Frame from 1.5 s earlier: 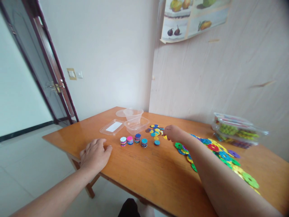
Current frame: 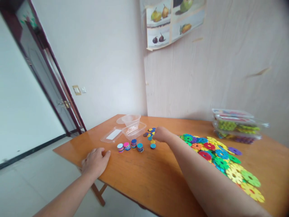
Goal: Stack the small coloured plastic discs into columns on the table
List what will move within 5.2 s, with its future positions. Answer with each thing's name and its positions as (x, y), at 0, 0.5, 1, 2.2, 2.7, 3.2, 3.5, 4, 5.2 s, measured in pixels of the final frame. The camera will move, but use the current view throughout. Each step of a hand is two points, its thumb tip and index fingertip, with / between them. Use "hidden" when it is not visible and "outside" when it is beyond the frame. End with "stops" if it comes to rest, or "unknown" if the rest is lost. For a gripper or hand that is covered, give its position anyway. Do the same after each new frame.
small yellow disc: hidden hidden (155, 134) (155, 145) (155, 145) (155, 145) (155, 145) (155, 145) hidden
small yellow disc: hidden hidden hidden hidden hidden hidden hidden (158, 135) (154, 142)
right hand: (154, 138)/(155, 138) (153, 143)/(156, 142) (156, 138)/(155, 139) (157, 143)/(159, 145) (161, 133)/(162, 134) (162, 135)/(161, 136) (160, 138)/(159, 136) (158, 140)/(157, 136) (156, 144)/(154, 140)

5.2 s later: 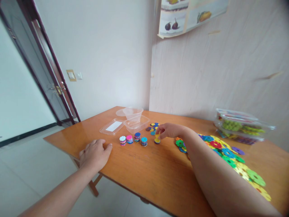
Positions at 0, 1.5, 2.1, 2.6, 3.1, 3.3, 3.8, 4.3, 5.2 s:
small yellow disc: hidden hidden hidden (162, 130) (157, 139) (157, 139) (157, 139) (157, 139) hidden
right hand: (160, 139)/(157, 135) (159, 143)/(157, 139) (162, 136)/(161, 131) (161, 136)/(160, 132) (162, 140)/(159, 136) (162, 141)/(158, 137) (162, 140)/(163, 140) (159, 137)/(162, 137) (154, 135)/(151, 132)

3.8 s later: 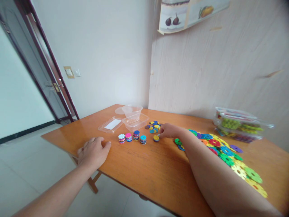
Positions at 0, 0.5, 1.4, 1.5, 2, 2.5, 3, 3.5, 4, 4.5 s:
small light blue disc: hidden hidden hidden hidden (157, 131) (156, 130) (156, 137) (156, 137) hidden hidden
small yellow disc: hidden hidden hidden hidden hidden hidden hidden (161, 128) (157, 134) (156, 137)
right hand: (161, 138)/(162, 138) (158, 135)/(161, 135) (153, 133)/(150, 130) (155, 133)/(152, 131) (158, 134)/(155, 130) (157, 133)/(156, 131) (160, 132)/(158, 130) (161, 132)/(161, 133) (156, 132)/(159, 133) (158, 143)/(154, 136)

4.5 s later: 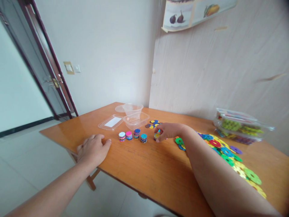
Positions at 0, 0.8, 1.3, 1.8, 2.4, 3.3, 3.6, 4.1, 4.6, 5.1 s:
small yellow disc: hidden hidden hidden hidden hidden hidden hidden (171, 133) (169, 130) (157, 135)
right hand: (158, 142)/(155, 135) (156, 140)/(157, 136) (166, 131)/(166, 131) (165, 133)/(168, 132) (159, 135)/(159, 134) (161, 128)/(162, 131) (159, 132)/(162, 134) (169, 132)/(171, 130) (167, 133)/(169, 133) (159, 136)/(161, 135)

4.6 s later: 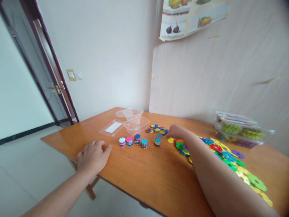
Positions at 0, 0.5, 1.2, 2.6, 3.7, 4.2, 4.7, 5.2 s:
yellow-topped column of discs: hidden hidden (158, 142) (157, 141) (158, 142) (153, 140) (147, 136) (145, 136)
small yellow disc: (169, 135) (157, 140) (158, 139) hidden hidden hidden hidden hidden
right hand: (168, 138)/(169, 137) (160, 141)/(161, 140) (162, 148)/(162, 142) (161, 149)/(157, 141) (159, 148)/(161, 144) (154, 145)/(156, 143) (147, 142)/(147, 137) (146, 141)/(149, 139)

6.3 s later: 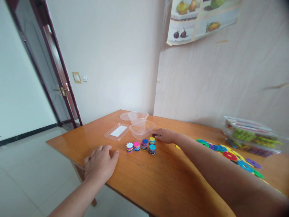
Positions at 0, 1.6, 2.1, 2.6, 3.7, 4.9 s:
small yellow disc: hidden hidden (167, 141) (168, 137) (165, 148) (165, 148)
right hand: (155, 137)/(152, 136) (166, 148)/(162, 146) (170, 142)/(164, 140) (169, 137)/(167, 138) (178, 144)/(179, 140) (183, 138)/(182, 139)

